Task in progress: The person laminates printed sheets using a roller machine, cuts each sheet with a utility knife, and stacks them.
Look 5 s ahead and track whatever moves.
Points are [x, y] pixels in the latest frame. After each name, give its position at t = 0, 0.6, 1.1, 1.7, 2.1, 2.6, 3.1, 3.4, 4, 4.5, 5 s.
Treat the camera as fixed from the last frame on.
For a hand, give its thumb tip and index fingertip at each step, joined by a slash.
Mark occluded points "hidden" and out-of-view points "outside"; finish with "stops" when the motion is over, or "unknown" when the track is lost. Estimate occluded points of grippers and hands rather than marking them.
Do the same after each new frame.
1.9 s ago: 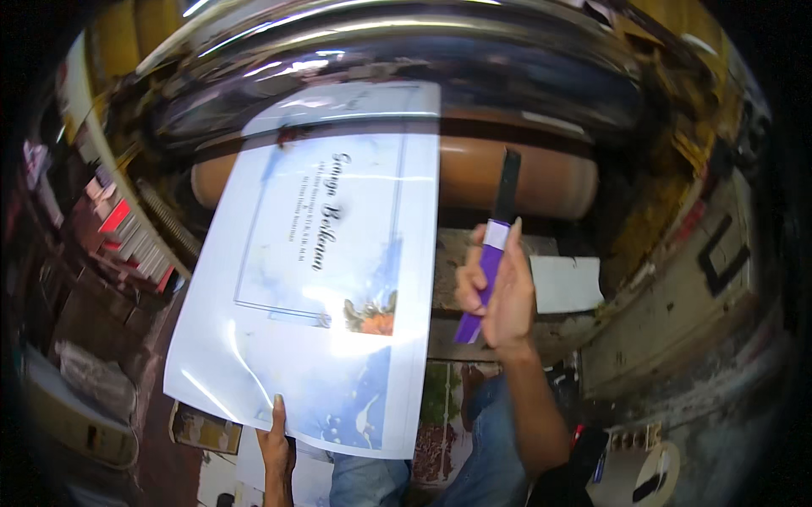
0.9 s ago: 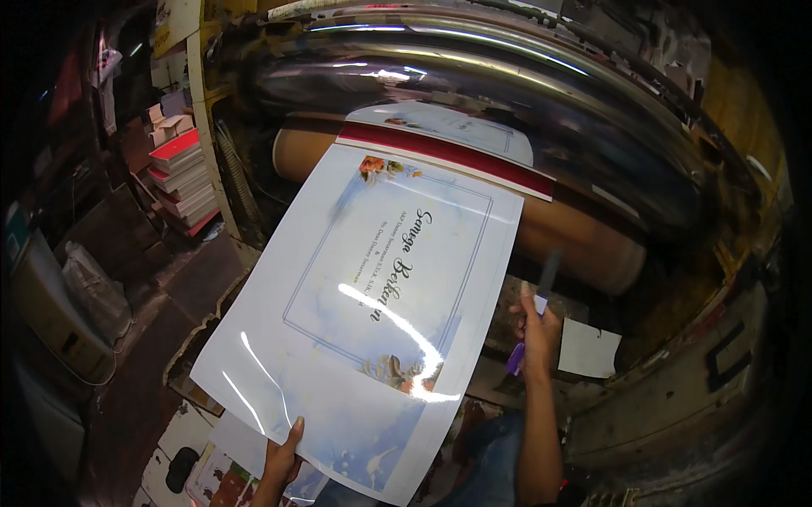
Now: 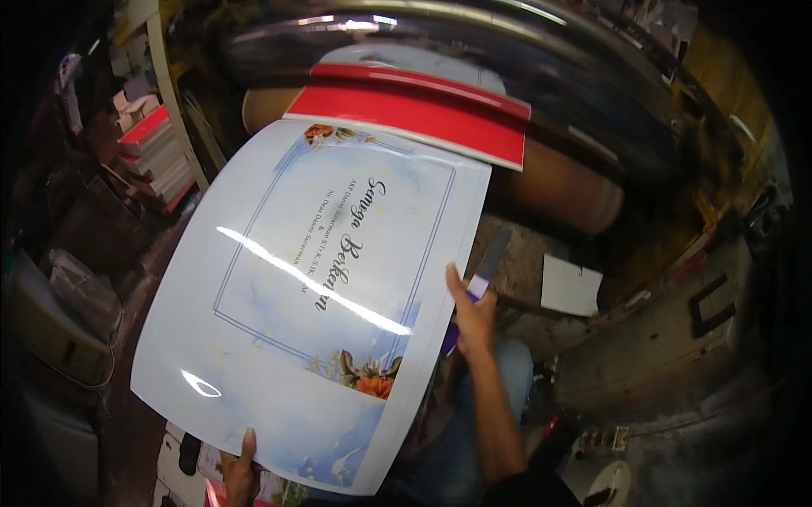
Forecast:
purple utility knife: [477, 288] [491, 237] [474, 324] [495, 219] [530, 167] [399, 391] [420, 348] [432, 361] [425, 324] [427, 335] [495, 308]
blue floral printed sheet: [317, 289] [332, 336] [308, 377] [288, 345] [271, 321] [184, 466] [212, 483] outside outside outside hidden
red printed sheet: [409, 123] [409, 123] [409, 123] [383, 168] [404, 110] [226, 285] [290, 269] [295, 269] [285, 251] [266, 244] [325, 222]
left hand: [252, 437]/[241, 418] [263, 449]/[259, 434] [244, 468]/[242, 456] [235, 446]/[227, 437] [223, 440]/[214, 435] [193, 499]/[189, 495] outside outside outside [261, 325]/[283, 306] [331, 298]/[336, 291]
right hand: [458, 266]/[452, 286] [485, 238]/[476, 238] [471, 314]/[470, 311] [478, 204]/[484, 217] [507, 159]/[512, 171] [367, 366]/[380, 366] [405, 332]/[408, 314] [431, 352]/[425, 332] [407, 316]/[408, 308] [401, 339]/[406, 313] [493, 288]/[483, 298]

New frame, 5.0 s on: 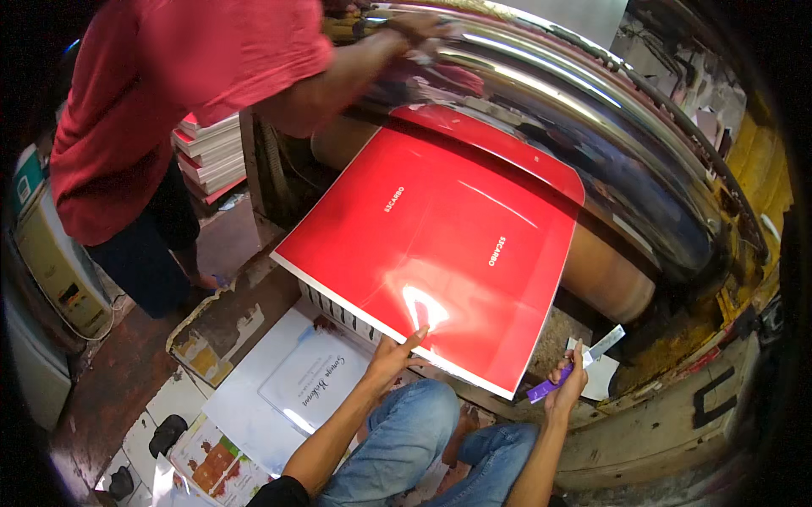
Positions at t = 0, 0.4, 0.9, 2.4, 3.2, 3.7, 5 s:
purple utility knife: [579, 363] [569, 342] [585, 333] [594, 319] [604, 269] [581, 274] [561, 385]
red printed sheet: [438, 247] [437, 250] [463, 265] [438, 295] [414, 320] [418, 331] outside
glossy white sheet: hidden hidden hidden [576, 183] [576, 183] [576, 183] [410, 302]
left hand: [419, 330]/[419, 324] [427, 330]/[422, 325] [457, 347]/[444, 333] [445, 400]/[441, 405] [416, 433]/[421, 446] [419, 444]/[416, 451] outside
right hand: [580, 343]/[567, 352] [573, 326]/[561, 332] [580, 319]/[564, 332] [597, 318]/[591, 318] [614, 279]/[611, 262] [587, 279]/[584, 263] [552, 387]/[556, 365]

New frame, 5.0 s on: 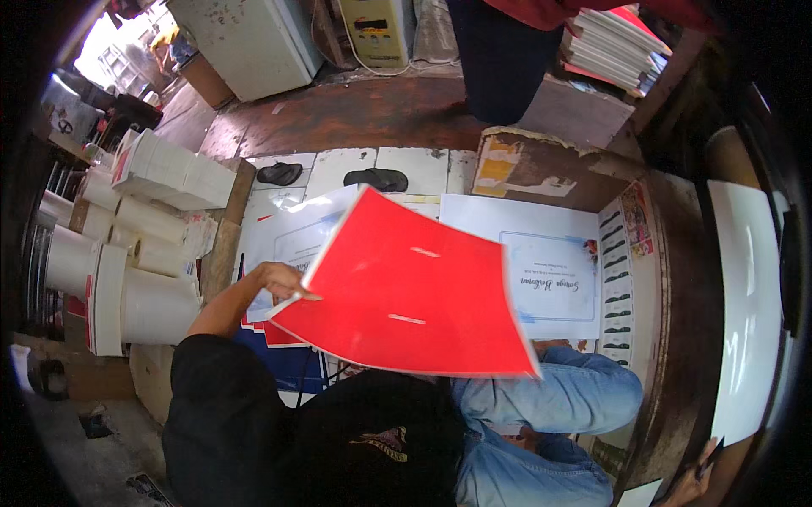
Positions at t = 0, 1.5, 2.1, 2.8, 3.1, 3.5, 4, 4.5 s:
purple utility knife: [708, 459] [661, 468] hidden hidden [643, 454] [657, 470] hidden [734, 435]
blue floral printed sheet: [294, 245] [284, 251] [285, 234] [333, 232] [404, 234] stops
red printed sheet: [409, 289] [262, 302] stops
glossy white sheet: [743, 311] [706, 295] [662, 254] [673, 273] [727, 257] [779, 299] [763, 358] [746, 366]
left hand: [313, 299]/[311, 299] [322, 297]/[295, 281] [345, 273]/[323, 267] [388, 285]/[389, 268] [475, 285]/[475, 265] [690, 352]/[683, 344] [680, 381]/[676, 370] [672, 383]/[666, 371]
right hand: [706, 453]/[720, 444] [656, 468]/[642, 480] [626, 456]/[613, 464] [617, 464]/[624, 461] [644, 433]/[659, 422] [660, 450]/[679, 437] unknown

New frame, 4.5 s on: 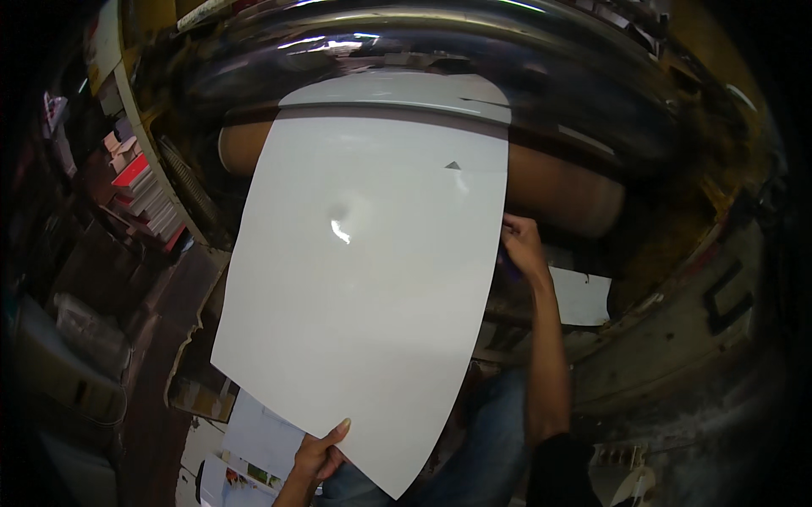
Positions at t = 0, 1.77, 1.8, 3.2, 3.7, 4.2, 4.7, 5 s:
purple utility knife: [506, 253] [528, 252] [520, 258] [487, 288] [456, 297] [413, 320] [338, 370] [428, 318]
glossy white sheet: [368, 285] outside outside hidden hidden hidden hidden hidden
glossy white sheet with red underside: hidden [405, 141] [402, 147] [375, 155] stops
right hand: [501, 216]/[496, 217] [499, 242]/[500, 233] [498, 244]/[498, 234] [468, 301]/[469, 316] [452, 305]/[454, 313] [428, 335]/[433, 338] [359, 376]/[365, 372] [408, 315]/[412, 328]

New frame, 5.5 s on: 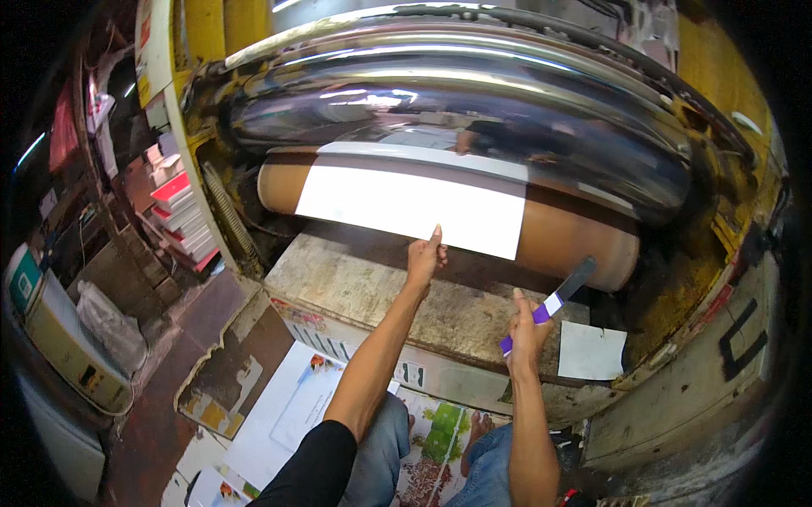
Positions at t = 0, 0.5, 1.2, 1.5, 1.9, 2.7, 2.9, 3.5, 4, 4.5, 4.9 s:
purple utility knife: [551, 305] [519, 317] [506, 320] [532, 314] [507, 316] [548, 307] [545, 303] [555, 306] [551, 309] [539, 302] [549, 305]
glossy white sheet with red underside: [412, 205] [415, 216] [419, 220] [414, 221] [414, 226] [401, 233] [404, 223] [395, 200] [400, 249] [403, 133] [415, 163]
left hand: [441, 226]/[442, 252] [433, 243]/[438, 268] [426, 264]/[432, 288] [423, 266]/[429, 290] [426, 274]/[432, 296] [405, 288]/[417, 316] [406, 256]/[420, 286] [390, 229]/[419, 205] [364, 289]/[400, 268] [261, 240]/[333, 150] [297, 249]/[355, 181]
right hand: [521, 293]/[523, 315] [488, 306]/[499, 334] [477, 311]/[485, 341] [502, 301]/[506, 333] [478, 306]/[489, 335] [538, 287]/[517, 312] [546, 285]/[512, 306] [541, 289]/[530, 305] [535, 292]/[524, 309] [524, 291]/[514, 306] [531, 293]/[522, 306]

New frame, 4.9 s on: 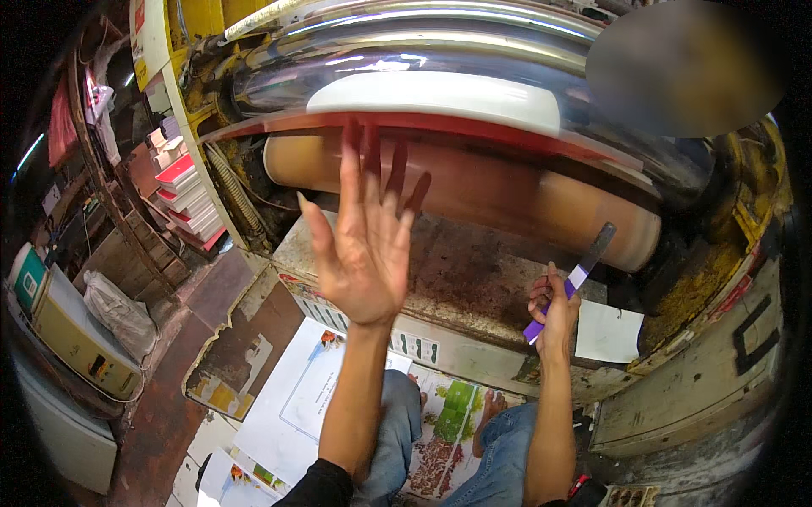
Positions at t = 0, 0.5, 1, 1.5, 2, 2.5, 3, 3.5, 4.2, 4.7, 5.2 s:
purple utility knife: [574, 280] [577, 278] [579, 279] [566, 276] [558, 278] [545, 239] [541, 274] [514, 263] [477, 342] [462, 370] [534, 346]
glossy white sheet with red underside: [425, 128] [410, 218] [430, 246] [406, 267] [399, 295] [371, 323] [388, 353] [344, 387] outside outside outside
blue floral printed sheet: hidden hidden hidden hidden [406, 158] [406, 158] [406, 158] [391, 218] [332, 297] [301, 320] [319, 320]
left hand: [290, 217]/[359, 138] [309, 278]/[358, 221] [451, 353]/[457, 351] [432, 385]/[431, 371] [433, 424]/[423, 406] [381, 458]/[384, 440] [360, 494]/[363, 474] outside/[296, 505] outside [297, 441]/[302, 422] [324, 389]/[321, 378]
right hand: [555, 267]/[544, 281] [559, 271]/[551, 286] [556, 261]/[548, 275] [545, 258]/[539, 275] [557, 272]/[556, 271] [542, 246]/[540, 239] [518, 275]/[521, 267] [477, 267]/[482, 272] [454, 353]/[466, 356] [437, 401]/[438, 377] [516, 333]/[510, 340]

